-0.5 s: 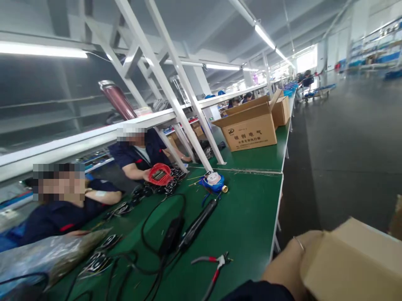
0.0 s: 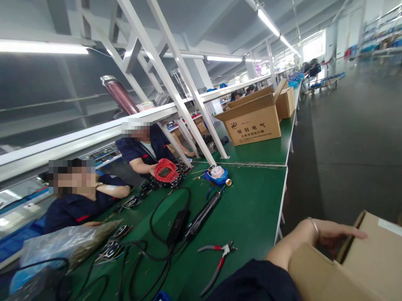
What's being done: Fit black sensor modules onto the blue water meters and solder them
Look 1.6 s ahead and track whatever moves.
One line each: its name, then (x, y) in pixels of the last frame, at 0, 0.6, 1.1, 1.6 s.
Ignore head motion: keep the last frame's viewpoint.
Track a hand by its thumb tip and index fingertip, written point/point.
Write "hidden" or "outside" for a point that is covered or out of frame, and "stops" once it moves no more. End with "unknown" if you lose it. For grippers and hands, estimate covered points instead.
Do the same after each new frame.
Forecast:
cardboard box with handwritten 240: (371, 263) outside outside outside
left hand: (353, 220)/(359, 223) (368, 217)/(382, 250) outside unknown

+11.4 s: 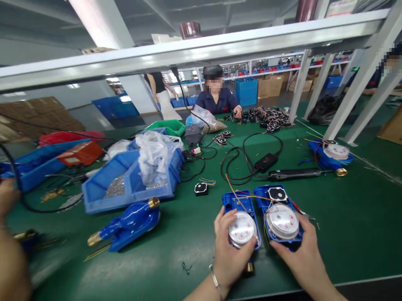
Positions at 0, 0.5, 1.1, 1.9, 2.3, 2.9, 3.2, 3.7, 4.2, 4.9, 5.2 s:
blue water meter: (241, 222) (233, 216) stops
blue water meter: (279, 217) (269, 212) stops
black sensor module with colored wires: (201, 189) (201, 189) (199, 192) (190, 194) stops
left hand: (248, 240)/(238, 221) (219, 226)/(214, 204) (204, 198)/(198, 189) (198, 199)/(190, 185) (198, 200)/(190, 187) (192, 197)/(194, 187) (193, 198)/(190, 191) (190, 198)/(188, 191) (192, 197)/(192, 189) (190, 198)/(194, 187) (191, 199)/(191, 192)
right hand: (277, 240)/(297, 216) (289, 215)/(290, 197) (225, 169)/(229, 170) (195, 185)/(198, 186) (198, 189)/(199, 188) (213, 165)/(215, 164) (202, 169)/(204, 170) (188, 183)/(189, 180) (186, 187)/(191, 183) (215, 154)/(218, 153) (189, 179)/(195, 179)

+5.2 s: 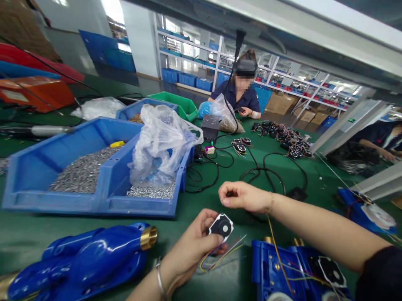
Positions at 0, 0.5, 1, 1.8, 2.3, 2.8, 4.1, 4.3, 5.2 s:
black sensor module with colored wires: (221, 228) (225, 235) (226, 229) (228, 233) (231, 231) (230, 228) (231, 237) (230, 233) (240, 256)
left hand: (226, 239)/(222, 221) (228, 249)/(224, 227) (230, 240)/(228, 224) (233, 246)/(230, 225) (236, 237)/(233, 222) (234, 233)/(230, 221) (234, 247)/(235, 228) (233, 245)/(234, 228) (245, 263)/(241, 243)
right hand: (221, 197)/(224, 197) (227, 217)/(227, 213) (230, 217)/(231, 216) (231, 217)/(233, 216) (235, 222)/(234, 219) (236, 216)/(237, 217) (235, 207)/(236, 207) (244, 178)/(244, 179) (223, 244)/(225, 233)

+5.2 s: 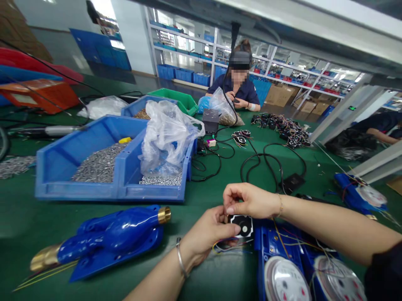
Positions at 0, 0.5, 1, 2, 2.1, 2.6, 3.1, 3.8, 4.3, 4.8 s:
blue water meter: (281, 263) (281, 263) (281, 263) (281, 263) (281, 263) (281, 263) (281, 263) (288, 272) stops
black sensor module with colored wires: (241, 226) (250, 237) (262, 226) (350, 196) (344, 197) (327, 190) (319, 200) (297, 227) (281, 232) (278, 232)
left hand: (245, 230)/(241, 217) (253, 241)/(246, 225) (272, 239)/(253, 211) (323, 208)/(314, 203) (334, 230)/(328, 217) (320, 194)/(317, 201) (289, 211)/(286, 217) (275, 267)/(281, 264) (276, 280)/(278, 269) (274, 278)/(278, 268)
right hand: (226, 216)/(227, 208) (236, 228)/(236, 215) (274, 225)/(269, 206) (346, 207)/(340, 186) (340, 206)/(335, 184) (317, 197)/(320, 178) (312, 208)/(311, 189) (291, 244)/(281, 214) (287, 253)/(274, 226) (286, 252)/(274, 226)

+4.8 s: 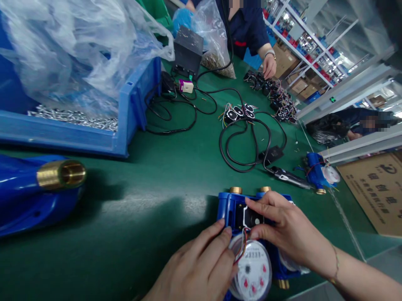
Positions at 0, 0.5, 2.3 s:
blue water meter: (246, 253) (250, 262) (204, 214)
blue water meter: (289, 261) (289, 261) (258, 237)
black sensor module with colored wires: (252, 217) (261, 221) (217, 174)
black electric screwdriver: (291, 179) (291, 179) (271, 168)
left hand: (234, 270)/(238, 251) (230, 256)/(232, 254) outside/(298, 243)
right hand: (250, 232)/(243, 203) (251, 231)/(245, 201) (287, 177)/(287, 167)

